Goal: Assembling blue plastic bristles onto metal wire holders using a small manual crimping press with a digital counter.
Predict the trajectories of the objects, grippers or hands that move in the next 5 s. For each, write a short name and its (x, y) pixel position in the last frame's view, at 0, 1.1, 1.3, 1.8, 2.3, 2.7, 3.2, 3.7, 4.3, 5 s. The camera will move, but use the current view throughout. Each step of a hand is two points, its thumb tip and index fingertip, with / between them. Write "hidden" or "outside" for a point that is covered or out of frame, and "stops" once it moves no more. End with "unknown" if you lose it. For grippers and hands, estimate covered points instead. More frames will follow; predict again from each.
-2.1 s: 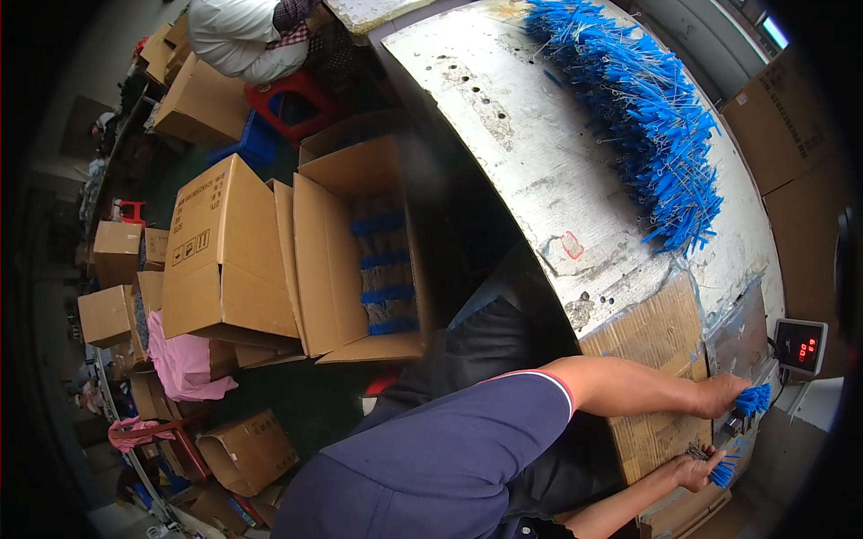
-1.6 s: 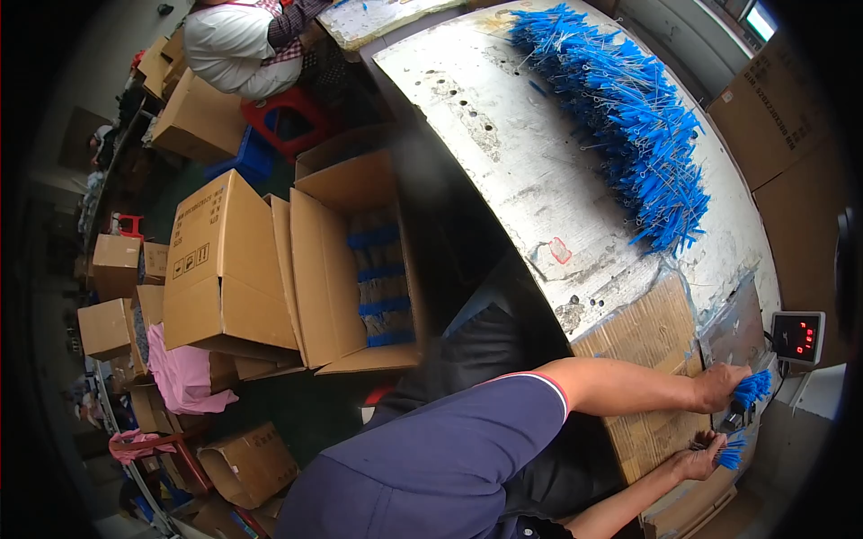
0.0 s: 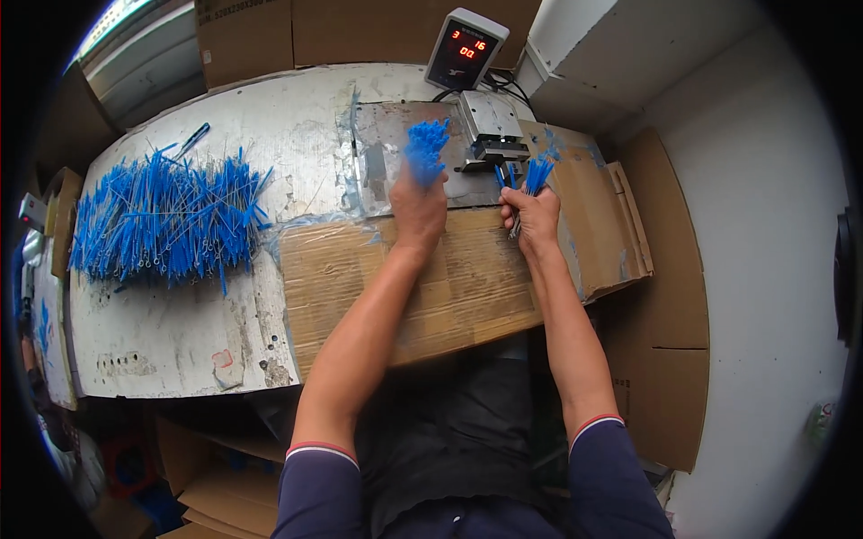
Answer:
thick bundle of blue-tipped wires: (425, 152) (477, 175) (477, 175) (465, 165) (455, 159) (463, 163) (473, 169) (467, 165) (458, 160) (473, 170)
left hand: (437, 169)/(433, 160) (449, 185)/(460, 170) (448, 187)/(458, 171) (440, 178)/(445, 170) (435, 171)/(439, 158) (442, 176)/(445, 161) (443, 185)/(451, 167) (442, 179)/(446, 172) (439, 174)/(441, 162) (447, 185)/(454, 166)
right hand: (505, 189)/(519, 191) (512, 181)/(515, 179) (512, 187)/(515, 182) (504, 185)/(511, 182) (500, 181)/(507, 178) (504, 173)/(502, 178) (523, 176)/(529, 177) (505, 191)/(514, 192) (496, 179)/(506, 182) (503, 178)/(510, 177)

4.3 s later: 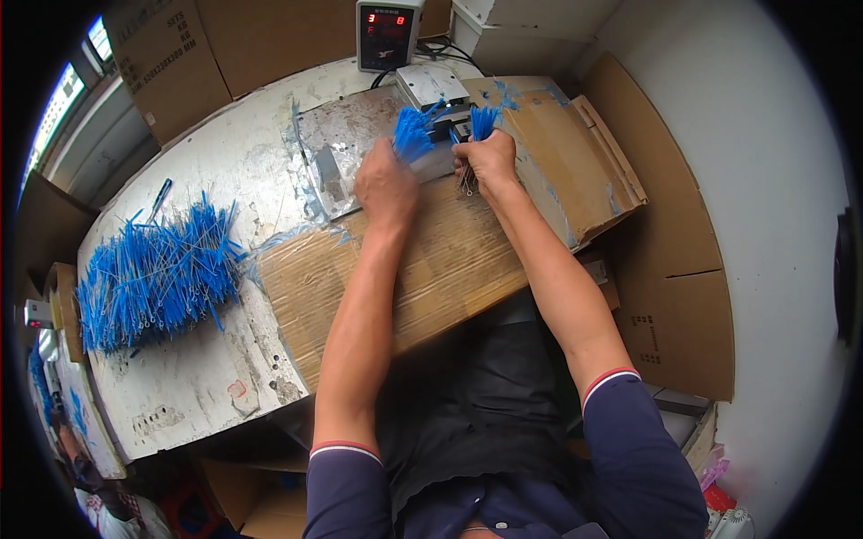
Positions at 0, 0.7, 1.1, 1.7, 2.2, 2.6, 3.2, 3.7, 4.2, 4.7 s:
thick bundle of blue-tipped wires: (410, 137) (427, 143) (422, 139) (413, 132) (409, 136) (422, 141) (429, 143) (428, 143) (412, 138) (426, 136)
thin bundle of blue-tipped wires: (480, 133) (482, 140) (493, 145) (492, 152) (481, 140) (488, 141) (492, 153) (492, 157) (479, 137) (477, 128)
right hand: (456, 146)/(466, 145) (462, 142)/(469, 139) (475, 143)/(481, 141) (467, 158)/(475, 152) (459, 149)/(470, 144) (466, 141)/(473, 139) (474, 149)/(479, 148) (469, 157)/(479, 155) (455, 150)/(464, 145) (451, 134)/(460, 133)

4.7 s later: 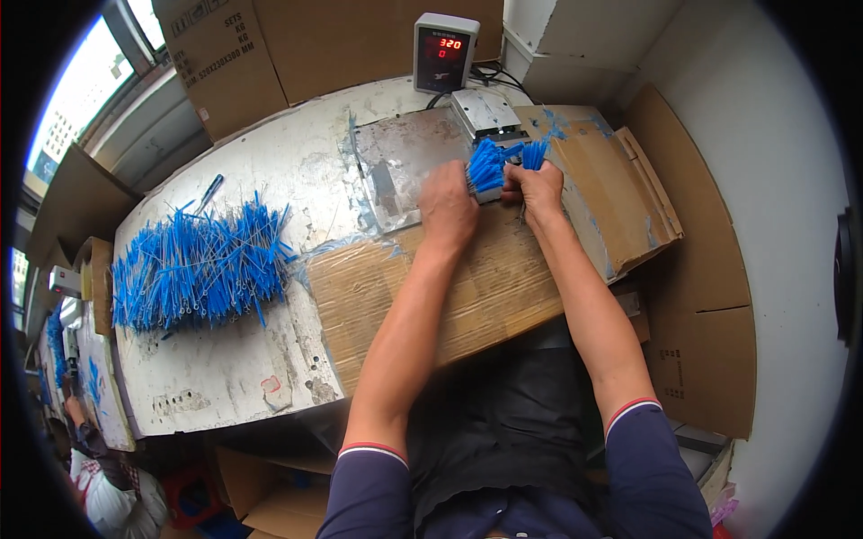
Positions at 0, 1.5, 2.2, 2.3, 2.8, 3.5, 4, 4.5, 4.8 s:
thick bundle of blue-tipped wires: (483, 167) (538, 187) (539, 192) (539, 191) (539, 191) (543, 196) (495, 204) (118, 421) (119, 408)
thin bundle of blue-tipped wires: (531, 163) (587, 168) (576, 166) (575, 165) (589, 167) (583, 166) (562, 163) (464, 199) (318, 355)
left hand: (458, 187)/(461, 176) (520, 189)/(514, 187) (522, 198)/(516, 191) (521, 198)/(516, 191) (522, 201)/(516, 192) (524, 201)/(517, 199) (471, 218)/(469, 209) (131, 432)/(133, 432) (129, 418)/(130, 419)
right hand: (506, 166)/(515, 166) (540, 173)/(540, 178) (557, 171)/(560, 171) (557, 171)/(560, 170) (563, 174)/(573, 161) (563, 173)/(564, 162) (547, 159)/(539, 162) (450, 206)/(451, 207) (325, 344)/(313, 346)

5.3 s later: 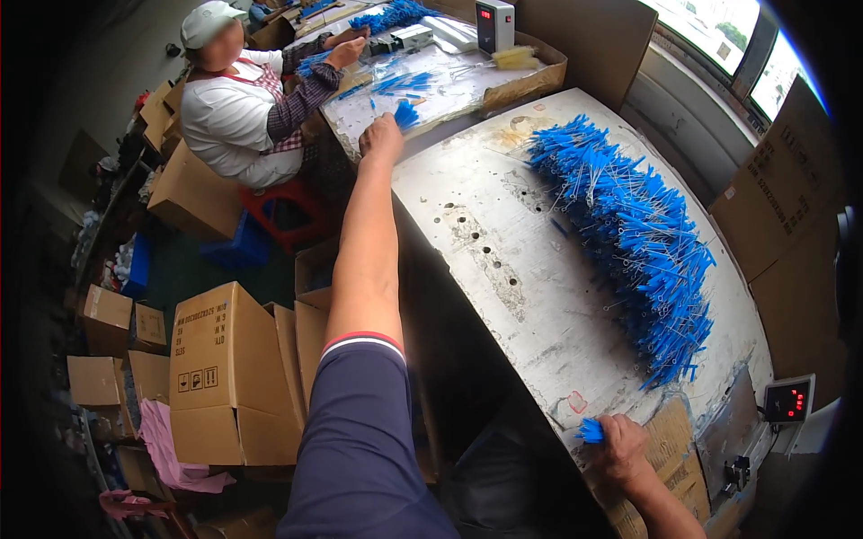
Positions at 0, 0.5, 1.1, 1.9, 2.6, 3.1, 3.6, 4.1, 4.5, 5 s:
thick bundle of blue-tipped wires: (403, 117) (454, 211) (658, 395) (649, 518) (701, 456) (706, 451) (711, 453) (714, 462) (727, 418) (725, 428)
thin bundle of blue-tipped wires: (592, 433) (597, 423) (709, 451) (712, 485) (704, 485) (702, 487) (710, 491) (705, 501) (711, 498) (718, 498)
left hand: (389, 124)/(388, 119) (460, 223)/(457, 214) (649, 408)/(658, 394) (638, 510)/(652, 506) (688, 471)/(702, 457) (698, 474)/(707, 461) (704, 477)/(707, 467) (705, 485)/(713, 476) (727, 432)/(723, 429) (722, 445)/(725, 436)
right hand: (596, 434)/(600, 423) (597, 426)/(604, 414) (704, 448)/(704, 436) (705, 482)/(704, 476) (698, 483)/(698, 484) (695, 483)/(697, 481) (706, 487)/(703, 484) (703, 494)/(703, 493) (705, 491)/(706, 493) (713, 491)/(713, 494)

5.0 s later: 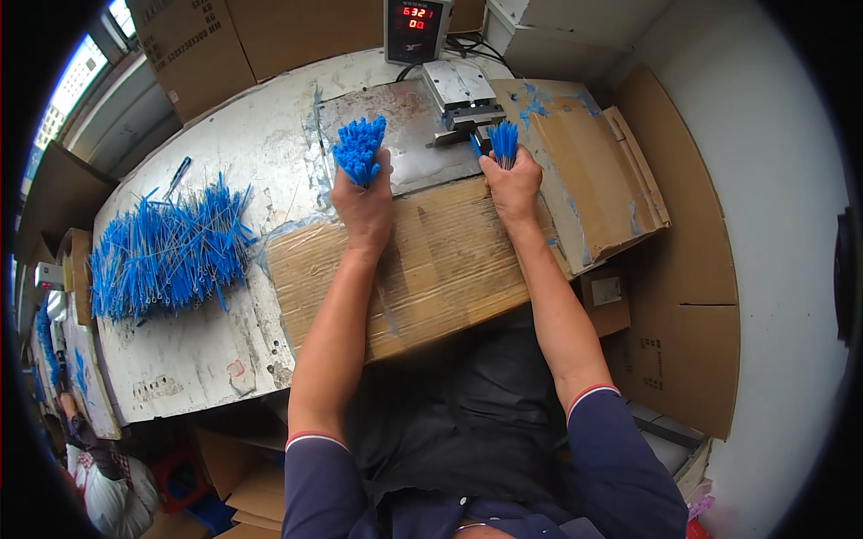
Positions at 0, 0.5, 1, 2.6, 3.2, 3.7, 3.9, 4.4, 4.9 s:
thick bundle of blue-tipped wires: (359, 151) (364, 149) (414, 145) (424, 128) (450, 141) (451, 140) (445, 138) (420, 126) (435, 132)
left hand: (384, 155)/(375, 149) (386, 163)/(378, 151) (402, 164)/(408, 144) (408, 146)/(408, 136) (425, 157)/(428, 143) (427, 159)/(431, 141) (422, 155)/(423, 141) (415, 139)/(408, 138) (419, 150)/(418, 139)
right hand: (485, 157)/(493, 156) (484, 147)/(491, 149) (483, 146)/(492, 149) (481, 148)/(488, 145) (487, 145)/(493, 142) (494, 157)/(500, 155) (487, 162)/(496, 159) (478, 145)/(492, 144) (478, 140)/(489, 140)

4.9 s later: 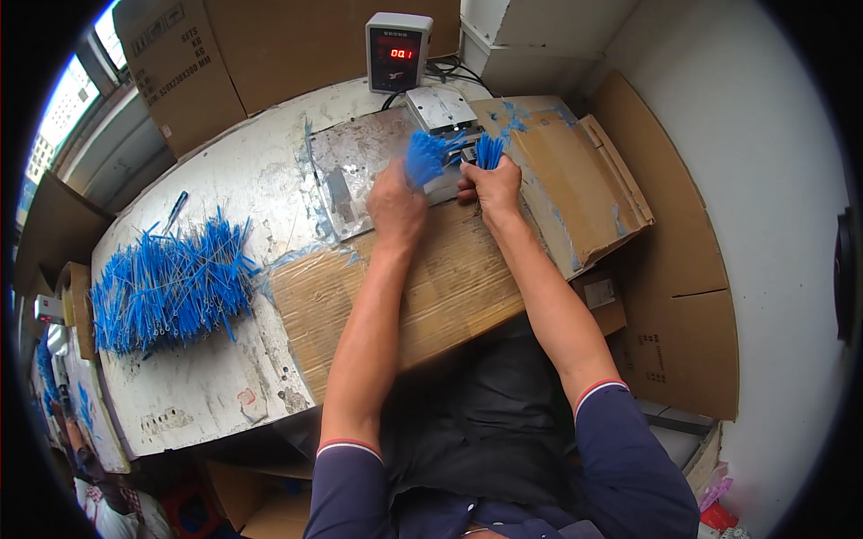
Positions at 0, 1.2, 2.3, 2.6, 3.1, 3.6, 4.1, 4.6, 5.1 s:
thick bundle of blue-tipped wires: (423, 159) (412, 153) (432, 162) (441, 164) (459, 162) (443, 151) (445, 131) (434, 148) (406, 151)
thin bundle of blue-tipped wires: (488, 158) (491, 166) (490, 160) (492, 169) (504, 175) (511, 173) (513, 154) (498, 164) (484, 168)
left hand: (410, 177)/(408, 167) (404, 173)/(402, 168) (414, 179)/(413, 168) (419, 185)/(421, 168) (432, 182)/(433, 171) (424, 173)/(423, 166) (423, 157)/(420, 148) (419, 170)/(417, 157) (398, 172)/(396, 160)
right hand: (464, 163)/(474, 162) (465, 170)/(479, 171) (461, 161)/(474, 161) (478, 167)/(479, 166) (486, 175)/(491, 174) (489, 177)/(497, 177) (488, 163)/(495, 163) (479, 172)/(487, 172) (463, 180)/(473, 179)

